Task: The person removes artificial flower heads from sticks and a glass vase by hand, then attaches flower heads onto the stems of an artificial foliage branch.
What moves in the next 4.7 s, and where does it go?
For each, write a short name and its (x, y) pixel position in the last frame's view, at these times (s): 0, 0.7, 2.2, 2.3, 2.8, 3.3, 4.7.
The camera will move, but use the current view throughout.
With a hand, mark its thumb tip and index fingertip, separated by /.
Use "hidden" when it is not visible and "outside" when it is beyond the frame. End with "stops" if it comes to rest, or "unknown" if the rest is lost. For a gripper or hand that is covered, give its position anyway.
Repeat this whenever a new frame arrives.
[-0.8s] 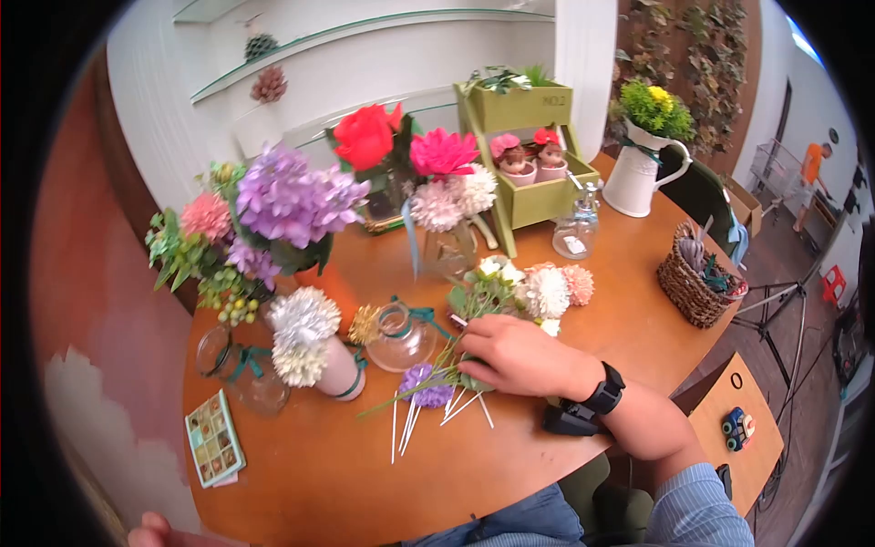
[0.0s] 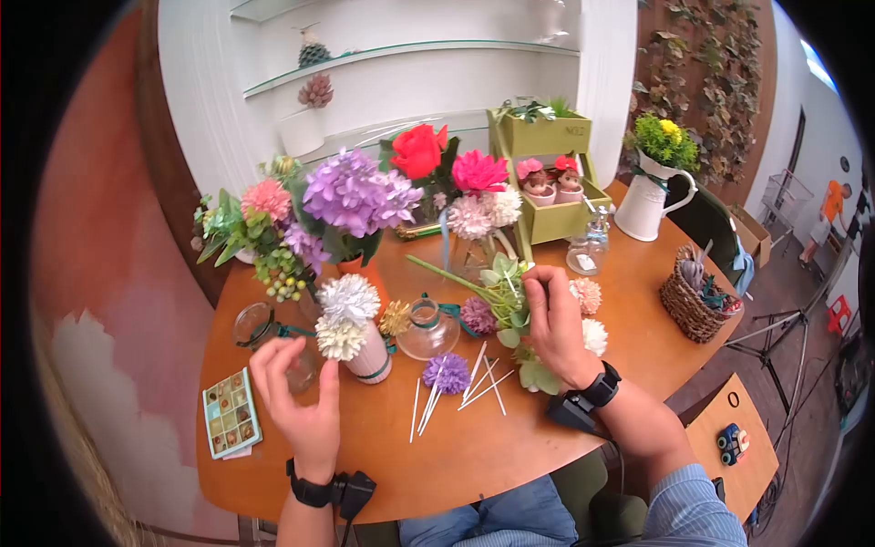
artificial foliage branch with small white and pink flowers: (511, 304) (496, 316) (512, 334) stops
white-grey pompom flower heads: (349, 298) (361, 306) (457, 352) (461, 346) (535, 267) (563, 297) (563, 297)
pair of thin white sticks: hidden hidden (463, 375) (465, 371) (435, 351) (455, 358) hidden
left hand: (323, 364)/(302, 345) (368, 329)/(353, 287) (464, 381)/(468, 402) (464, 380)/(466, 404) (438, 362)/(450, 374) (450, 369)/(463, 373) (459, 373)/(463, 388)
right hand: (524, 286)/(526, 279) (476, 337)/(477, 324) (478, 365)/(482, 343) (487, 355)/(492, 331) (547, 267)/(560, 259) (501, 314)/(506, 280) (610, 343)/(612, 342)

